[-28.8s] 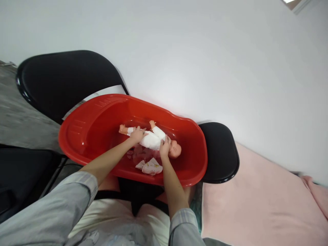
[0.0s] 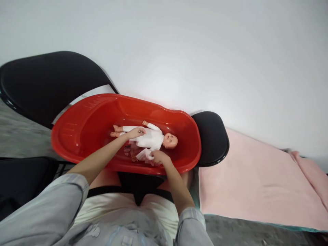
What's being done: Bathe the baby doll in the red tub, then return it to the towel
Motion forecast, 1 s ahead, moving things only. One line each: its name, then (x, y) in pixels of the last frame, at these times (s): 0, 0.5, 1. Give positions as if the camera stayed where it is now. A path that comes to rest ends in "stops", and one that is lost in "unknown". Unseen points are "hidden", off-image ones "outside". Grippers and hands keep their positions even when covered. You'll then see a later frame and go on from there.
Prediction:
small pale patterned washcloth: (145, 156) (142, 157) (139, 158)

